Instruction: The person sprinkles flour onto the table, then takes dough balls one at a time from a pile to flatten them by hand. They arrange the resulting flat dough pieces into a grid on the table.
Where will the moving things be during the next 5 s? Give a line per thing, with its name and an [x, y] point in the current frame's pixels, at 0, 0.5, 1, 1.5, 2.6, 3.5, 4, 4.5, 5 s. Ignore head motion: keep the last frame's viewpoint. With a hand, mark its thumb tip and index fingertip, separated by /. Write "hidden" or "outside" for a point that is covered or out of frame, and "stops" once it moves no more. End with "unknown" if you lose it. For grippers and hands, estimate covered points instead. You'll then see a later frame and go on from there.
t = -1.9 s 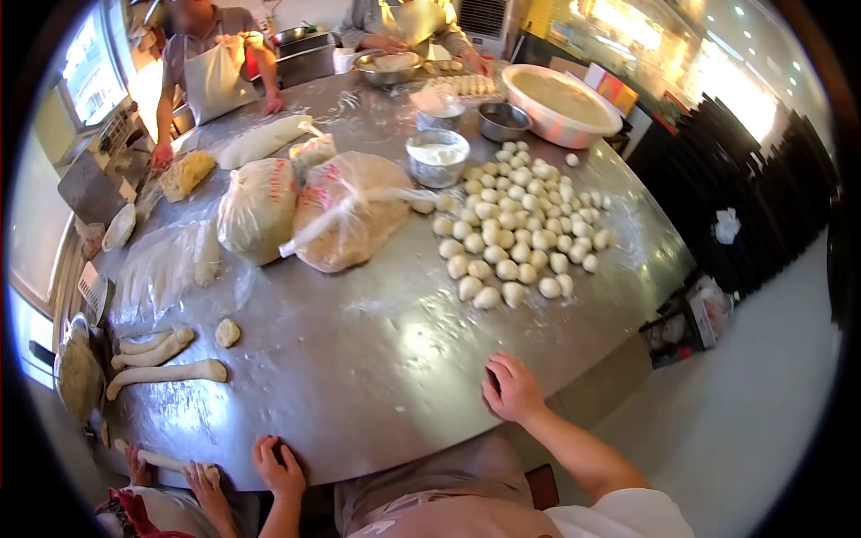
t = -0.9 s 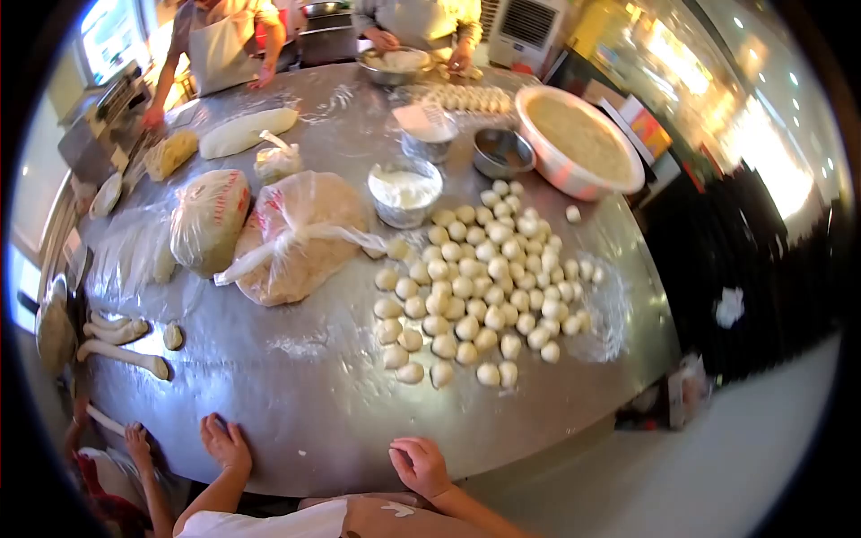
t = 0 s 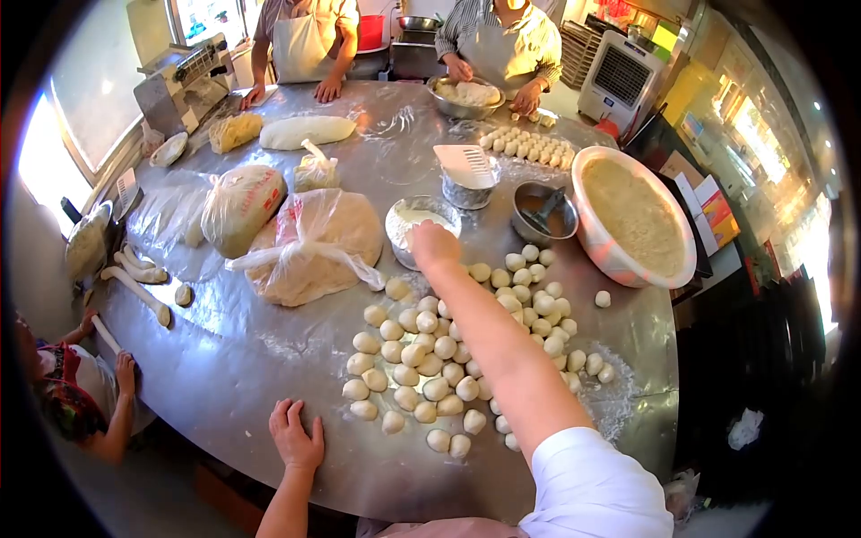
left hand: [315, 422]/[299, 405] [320, 423]/[301, 409] [392, 441]/[355, 429] [397, 440]/[361, 427] [396, 438]/[357, 426] [439, 451]/[394, 441] [469, 455]/[424, 441] [462, 463]/[427, 451] [461, 464]/[430, 450]
right hand: [414, 228]/[422, 233] [504, 278]/[506, 280] [439, 331]/[432, 325] [537, 328]/[535, 324] [378, 339]/[374, 333] [540, 382]/[541, 381] [521, 368]/[526, 365] [589, 431]/[597, 409] [571, 430]/[592, 398]

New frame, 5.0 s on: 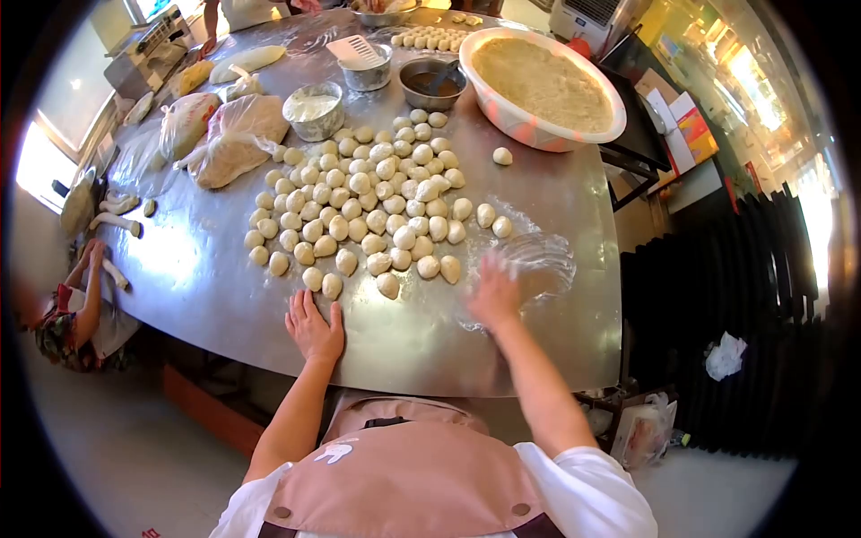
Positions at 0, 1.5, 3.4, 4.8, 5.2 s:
dough ball: [502, 226] [502, 226] [502, 226] [505, 229] [567, 287]
dough ball: [451, 269] [451, 269] [451, 269] [437, 270] [500, 294]
left hand: [335, 307]/[306, 290] [402, 307]/[374, 297] [502, 307]/[479, 280] [458, 289]/[455, 265] [514, 293]/[504, 288]
right hand: [464, 288]/[488, 255] [547, 233]/[543, 210] [544, 252]/[510, 256] [503, 238]/[506, 214] [573, 271]/[564, 282]

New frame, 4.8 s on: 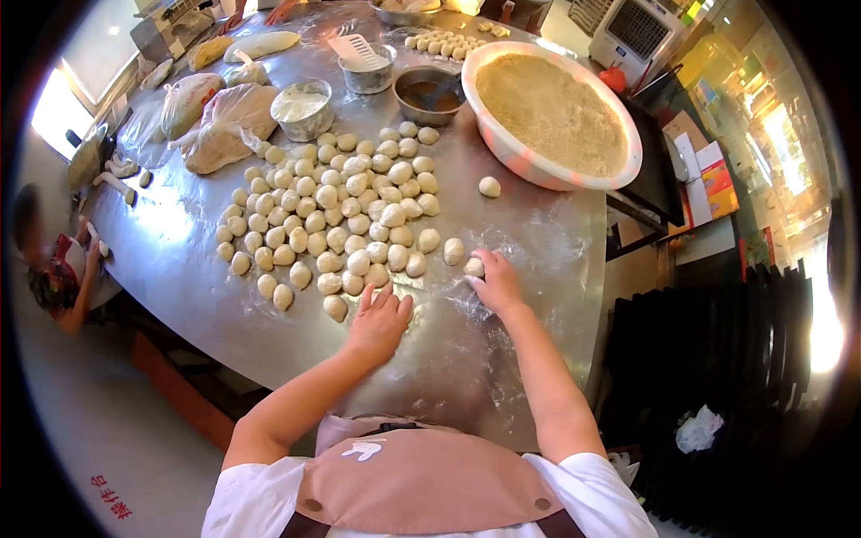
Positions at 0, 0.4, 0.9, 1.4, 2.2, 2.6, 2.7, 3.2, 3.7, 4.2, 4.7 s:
dough ball: [475, 269] [529, 349] [532, 387] [530, 390] [530, 394] [529, 394] [529, 396] [533, 390] [532, 391] [525, 401] [526, 386]
dough ball: [387, 303] [443, 342] hidden hidden [441, 364] [446, 378] [449, 380] [455, 380] [454, 384] [453, 388] [446, 370]
left hand: [406, 326]/[407, 301] [458, 346]/[452, 336] [469, 370]/[457, 363] [463, 369]/[454, 363] [473, 343]/[453, 312] [448, 383]/[452, 367] [450, 387]/[453, 371] [481, 353]/[464, 326] [483, 352]/[470, 320] [454, 395]/[452, 369] [445, 386]/[427, 358]
right hand: [469, 279]/[477, 254] [536, 332]/[523, 341] [519, 382]/[533, 378] [515, 387]/[528, 384] [534, 357]/[556, 346] [529, 402]/[540, 381] [530, 402]/[540, 386] [551, 363]/[563, 353] [535, 354]/[555, 341] [520, 407]/[533, 392] [526, 391]/[550, 378]

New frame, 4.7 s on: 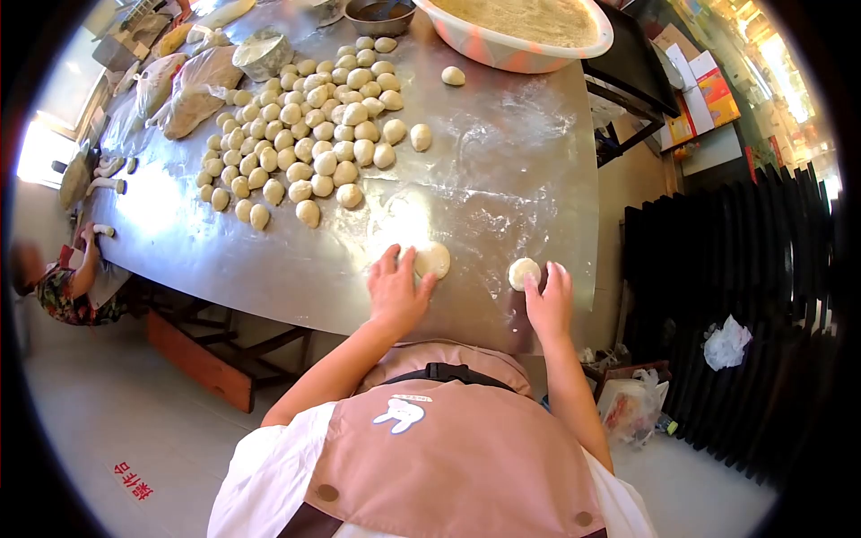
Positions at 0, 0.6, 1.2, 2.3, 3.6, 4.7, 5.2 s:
dough ball: [525, 274] [515, 280] [574, 152] [555, 130] [534, 122] [559, 123] [559, 123]
dough ball: [430, 261] [465, 251] [531, 124] [537, 110] hidden [536, 112] [536, 112]
dough ball: [453, 75] [453, 75] [453, 75] [453, 75] [453, 75] [451, 79] [441, 101]
dough ball: [420, 136] [420, 136] [420, 136] [420, 136] [420, 136] [430, 189] [431, 197]
left hand: [430, 277]/[407, 250] [468, 264]/[471, 243] [542, 137]/[531, 121] [539, 124]/[525, 99] [497, 106]/[488, 93] [449, 186]/[432, 179] [449, 201]/[436, 182]
right hand: [525, 281]/[551, 264] [507, 284]/[519, 266] [566, 144]/[577, 138] [556, 136]/[564, 113] [529, 92]/[537, 82] [453, 96]/[464, 79] [427, 101]/[441, 101]

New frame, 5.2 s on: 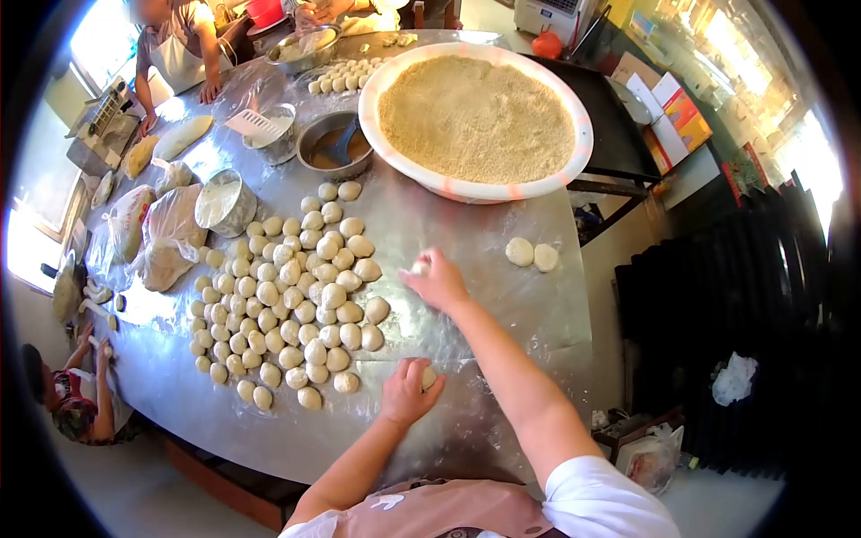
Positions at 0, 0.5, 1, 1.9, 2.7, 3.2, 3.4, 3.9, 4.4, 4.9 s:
dough ball: [420, 268] [542, 383] [535, 395] [529, 395] [525, 405] [525, 400] [523, 409] [521, 394] [525, 282] [531, 278]
dough ball: [425, 378] [440, 399] [442, 402] [445, 407] [445, 407] [444, 407] [445, 414] [446, 392] [493, 292] [506, 271]
left hand: [443, 378]/[428, 362] [456, 396]/[445, 392] [457, 384]/[436, 360] [443, 410]/[443, 393] [465, 371]/[432, 345] [443, 404]/[441, 382] [445, 420]/[445, 402] [464, 405]/[433, 374] [498, 309]/[482, 277] [509, 293]/[502, 248]
right hand: [405, 273]/[419, 264] [527, 378]/[536, 376] [540, 371]/[543, 357] [526, 403]/[539, 378] [516, 369]/[538, 346] [524, 404]/[532, 378] [523, 418]/[529, 397] [508, 404]/[534, 377] [530, 300]/[541, 275] [535, 299]/[547, 268]

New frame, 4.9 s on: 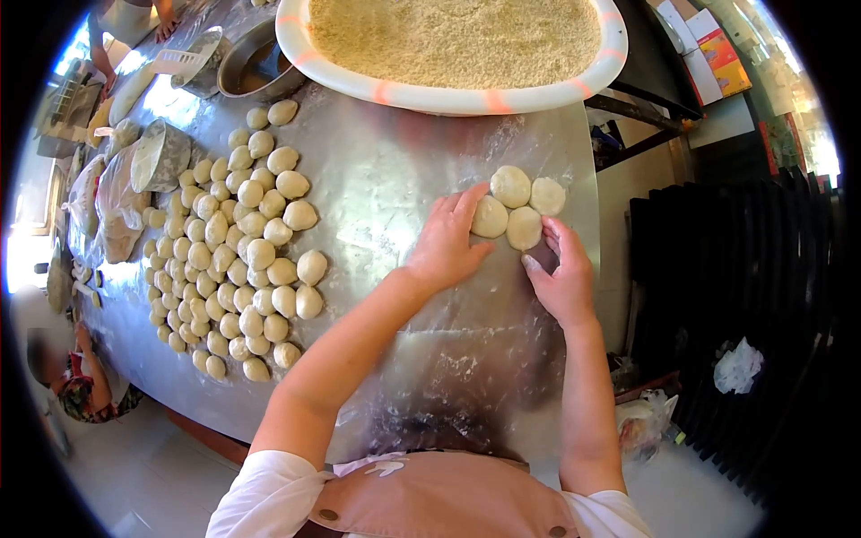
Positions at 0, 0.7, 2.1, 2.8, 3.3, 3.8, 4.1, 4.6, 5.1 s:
dough ball: [312, 266] [312, 266] [312, 266] [475, 400] [498, 417] [487, 416] [493, 406] [487, 408] [476, 432]
dough ball: [287, 355] [287, 355] [284, 354] [343, 393] [374, 409] [381, 407] [384, 407] [390, 405] [389, 414]
left hand: [491, 247]/[484, 184] [505, 250]/[499, 174] [304, 362]/[274, 337] [329, 386]/[348, 388] [385, 413]/[384, 408] [404, 402]/[391, 384] [407, 380]/[377, 346] [388, 402]/[390, 377] [396, 425]/[387, 403]
right hand: [527, 257]/[548, 217] [539, 246]/[537, 173] [346, 274]/[309, 253] [478, 372]/[460, 387] [478, 411]/[494, 406] [486, 402]/[491, 387] [484, 370]/[510, 344] [487, 404]/[499, 372] [477, 433]/[485, 421]

